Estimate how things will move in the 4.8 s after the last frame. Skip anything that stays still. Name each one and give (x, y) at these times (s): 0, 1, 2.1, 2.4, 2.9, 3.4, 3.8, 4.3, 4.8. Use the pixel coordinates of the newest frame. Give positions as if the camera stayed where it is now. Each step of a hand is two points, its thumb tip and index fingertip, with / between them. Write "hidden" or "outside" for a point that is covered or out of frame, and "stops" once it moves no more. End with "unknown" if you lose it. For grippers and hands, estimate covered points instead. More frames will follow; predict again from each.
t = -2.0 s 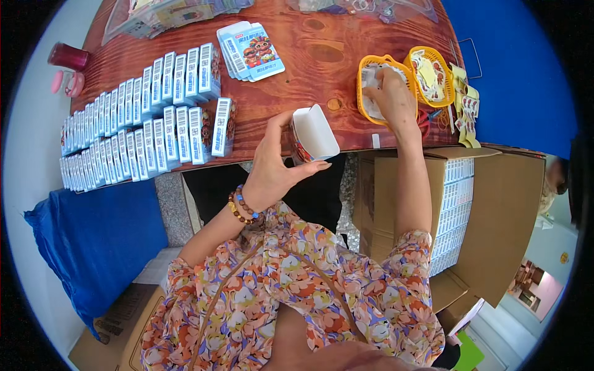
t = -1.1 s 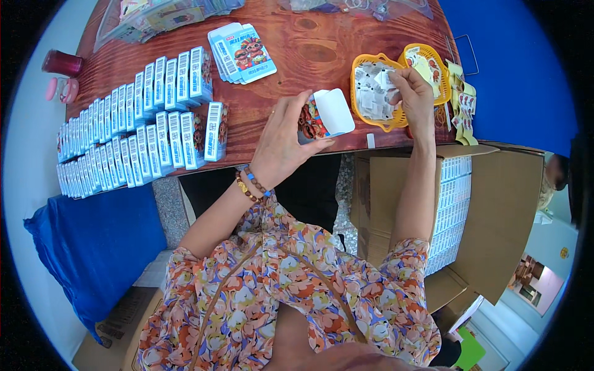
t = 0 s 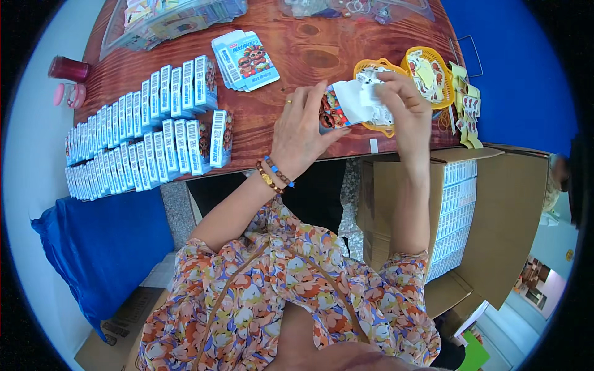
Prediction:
blue cartoon carton: (340, 107) (321, 108) (309, 141) (309, 140) (304, 130) (306, 115) (305, 106) (306, 143) (310, 145)
blue-green picture card packet: hidden hidden outside outside outside (327, 97) (309, 100) (311, 142) (315, 146)
left hand: (342, 130)/(325, 82) (327, 131)/(305, 85) (307, 161)/(286, 111) (312, 163)/(289, 112) (309, 154)/(281, 107) (321, 134)/(286, 83) (312, 126)/(283, 84) (306, 164)/(285, 115) (306, 162)/(291, 117)
right hand: (380, 88)/(375, 83) (438, 70)/(441, 71) outside outside outside (360, 98)/(358, 83) (366, 64)/(361, 51) outside outside

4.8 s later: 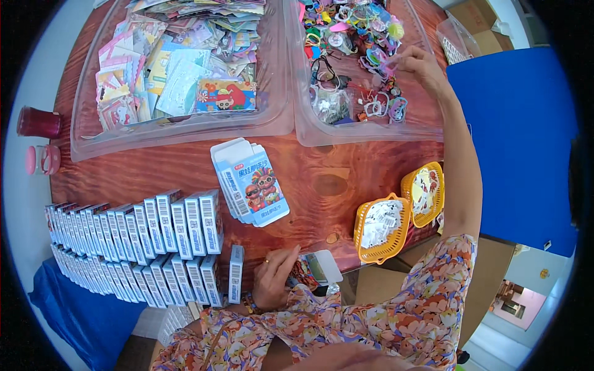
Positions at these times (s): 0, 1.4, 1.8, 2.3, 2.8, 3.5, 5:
blue cartoon carton: (312, 272) (307, 256) (311, 269) (302, 263) (313, 287) (303, 311) (298, 304)
blue-green picture card packet: (315, 267) (311, 249) hidden hidden hidden hidden hidden
purple hair tie: (381, 64) (402, 134) (315, 249) hidden hidden hidden hidden
left hand: (306, 281)/(295, 247) (310, 268)/(291, 232) (317, 272)/(300, 241) (309, 263)/(280, 237) (302, 281)/(297, 261) (295, 297)/(294, 283) (292, 294)/(297, 278)
right hand: (397, 61)/(394, 64) (385, 107)/(385, 111) (325, 250)/(337, 243) (331, 273)/(338, 265) (332, 272)/(333, 264) (325, 294)/(320, 285) (313, 293)/(311, 274)

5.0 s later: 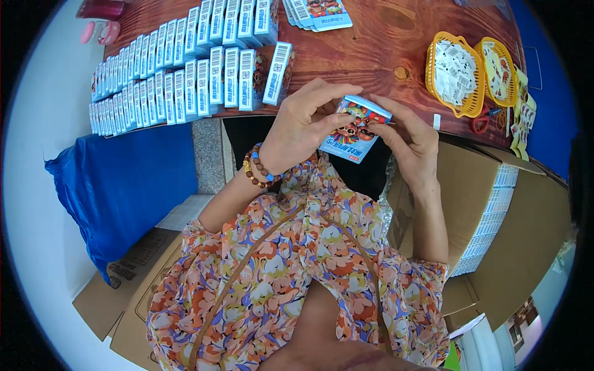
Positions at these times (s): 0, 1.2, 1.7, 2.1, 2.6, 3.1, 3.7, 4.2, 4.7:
blue cartoon carton: (354, 129) (279, 61) (281, 74) stops
blue cartoon carton: (326, 9) (322, 2) (360, 7) (369, 13) (381, 65) (382, 119) (375, 83) (373, 107) (369, 113)
flat blue cartoon carton: hidden hidden (345, 2) (353, 15) (366, 32) stops
left hand: (348, 121)/(358, 93) (301, 89)/(300, 62) (313, 88)/(311, 56) (369, 97)/(361, 66) (362, 63)/(355, 43) (378, 112)/(378, 70) (378, 110)/(358, 57) (363, 113)/(353, 62) (362, 119)/(362, 72)
right hand: (374, 133)/(375, 100) (347, 27)/(340, 10) (389, 47)/(389, 38) (400, 56)/(400, 42) (398, 110)/(394, 97) (412, 89)/(409, 80) (407, 94)/(422, 72) (400, 97)/(399, 85) (400, 99)/(401, 77)

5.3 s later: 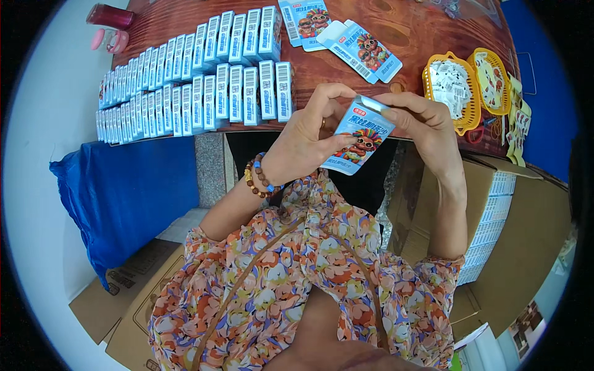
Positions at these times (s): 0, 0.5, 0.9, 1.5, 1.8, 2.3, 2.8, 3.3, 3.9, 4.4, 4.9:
blue cartoon carton: (359, 136) (357, 132) (362, 138) (415, 64) (228, 58) (205, 58) (228, 37) (256, 14) (342, 26) (374, 130) (377, 134)
left hand: (353, 140)/(351, 95) (360, 138)/(356, 83) (359, 143)/(364, 101) (350, 102)/(315, 34) (289, 74)/(186, 24) (247, 74)/(189, 43) (260, 58)/(211, 28) (276, 42)/outside (356, 64)/outside (367, 149)/(366, 88) (356, 141)/(367, 92)
right hand: (389, 111)/(377, 98) (386, 112)/(374, 90) (386, 128)/(384, 103) (430, 58)/(420, 42) (263, 28)/(265, 35) outside outside outside outside outside outside

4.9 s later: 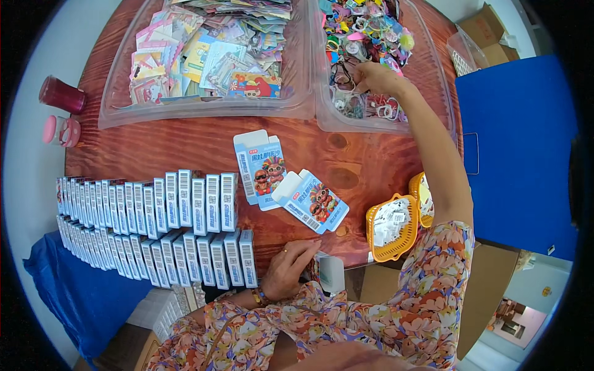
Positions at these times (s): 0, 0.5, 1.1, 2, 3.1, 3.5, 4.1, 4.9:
blue cartoon carton: (325, 273) (326, 274) (320, 266) (314, 255) (321, 255) (323, 259) (323, 261) (345, 253)
red hair tie with dark charm: hidden hidden (398, 80) (438, 69) (355, 270) (340, 260) hidden hidden
left hand: (306, 273)/(317, 242) (307, 275)/(318, 244) (313, 280)/(314, 239) (320, 274)/(310, 234) (325, 268)/(310, 239) (328, 274)/(313, 242) (327, 276)/(316, 245) (341, 269)/(337, 236)
right hand: (357, 89)/(360, 84) (375, 96)/(377, 92) (394, 68)/(396, 73) (453, 65)/(451, 67) (346, 266)/(346, 260) (341, 262)/(334, 246) (406, 215)/(407, 205) (408, 212)/(405, 212)

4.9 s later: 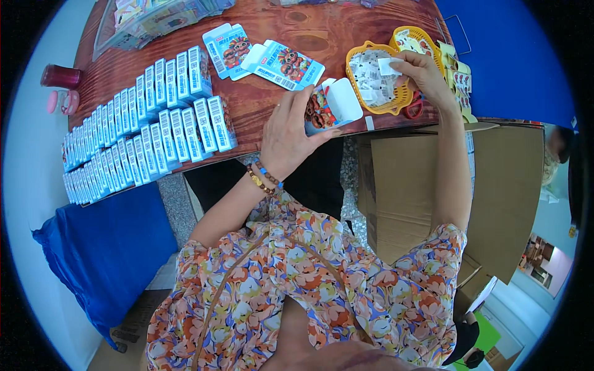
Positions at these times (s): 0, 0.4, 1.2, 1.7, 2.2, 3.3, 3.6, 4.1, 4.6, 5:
blue cartoon carton: (329, 108) (343, 103) (326, 103) (323, 104) (320, 101) (313, 109) (308, 119) (302, 139) (295, 146) (295, 145)
small white sachet: (390, 66) (357, 84) hidden hidden hidden hidden hidden hidden hidden hidden
small yellow sticker: hidden hidden (416, 48) (419, 51) (331, 85) hidden hidden hidden hidden hidden
left hand: (334, 133)/(313, 86) (346, 125)/(330, 79) (337, 128)/(308, 83) (333, 128)/(305, 85) (332, 123)/(303, 80) (297, 116)/(290, 82) (295, 122)/(292, 95) (290, 137)/(292, 114) (289, 142)/(277, 114) (291, 137)/(284, 106)
right hand: (393, 65)/(391, 69) (364, 99)/(361, 88) (417, 53)/(419, 53) (423, 49)/(423, 58) (340, 87)/(347, 90) (333, 109)/(330, 86) (328, 115)/(325, 99) (320, 115)/(315, 109) (317, 125)/(305, 115) (318, 132)/(300, 112)

